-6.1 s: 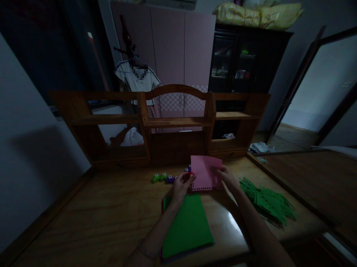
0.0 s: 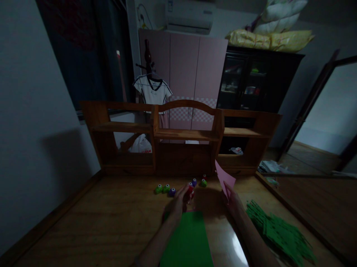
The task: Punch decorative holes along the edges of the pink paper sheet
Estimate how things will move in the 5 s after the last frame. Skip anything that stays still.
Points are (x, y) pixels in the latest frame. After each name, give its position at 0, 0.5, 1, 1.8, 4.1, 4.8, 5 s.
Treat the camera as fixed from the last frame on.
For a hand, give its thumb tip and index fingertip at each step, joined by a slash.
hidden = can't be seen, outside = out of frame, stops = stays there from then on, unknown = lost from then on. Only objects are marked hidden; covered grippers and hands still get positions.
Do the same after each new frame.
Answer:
pink paper sheet: hidden (222, 182) (222, 183) (218, 185) (200, 178) (203, 178) (203, 178)

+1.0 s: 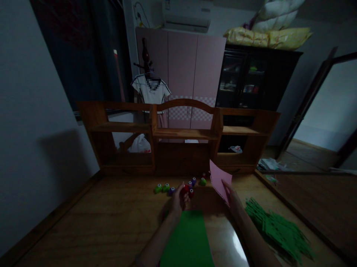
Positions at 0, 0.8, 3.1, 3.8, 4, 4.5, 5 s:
pink paper sheet: (221, 182) (217, 184) (199, 177) stops
right hand: (224, 181)/(217, 182) (221, 182)/(214, 183) (208, 192)/(204, 189) (211, 189)/(207, 186) stops

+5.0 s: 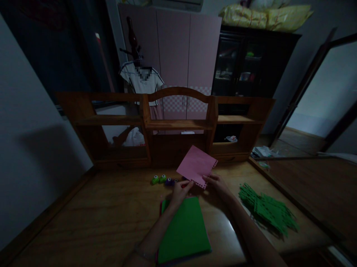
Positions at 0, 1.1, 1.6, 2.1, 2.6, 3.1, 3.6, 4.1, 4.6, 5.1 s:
pink paper sheet: (197, 166) (207, 159) (208, 158) (207, 159) (207, 159) (206, 159) (206, 160) (205, 160) (212, 159) (218, 158)
red craft punch: (184, 185) (188, 186) (192, 189) stops
left hand: (194, 182)/(195, 183) (188, 182)/(192, 180) (196, 193)/(197, 185) (195, 187)/(194, 183) (182, 177)/(183, 174) (185, 181)/(185, 175) (184, 180)/(185, 176) (166, 179)/(162, 172) (167, 180)/(160, 174) (173, 179)/(169, 172)
right hand: (206, 178)/(202, 177) (213, 172)/(209, 171) stops

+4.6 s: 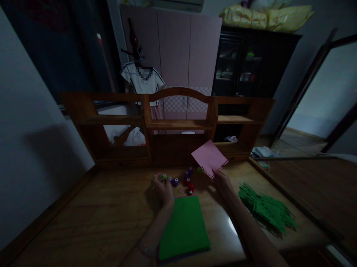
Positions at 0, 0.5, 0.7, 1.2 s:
pink paper sheet: (212, 159) (218, 157) stops
left hand: (167, 179)/(161, 173) (173, 178)/(169, 171) (174, 179)/(170, 172) (177, 178)/(176, 171)

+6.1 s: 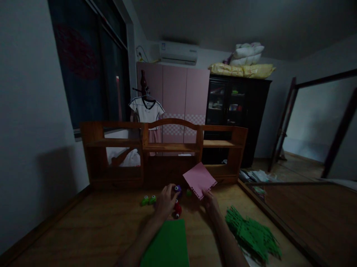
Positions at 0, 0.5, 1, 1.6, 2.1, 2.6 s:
purple craft punch: (177, 190) (177, 195) (168, 193) (167, 196) (168, 199) (168, 199)
left hand: (178, 193)/(177, 187) (181, 195)/(181, 190) (174, 191)/(172, 188) (170, 195)/(170, 192) (171, 196)/(172, 190) unknown

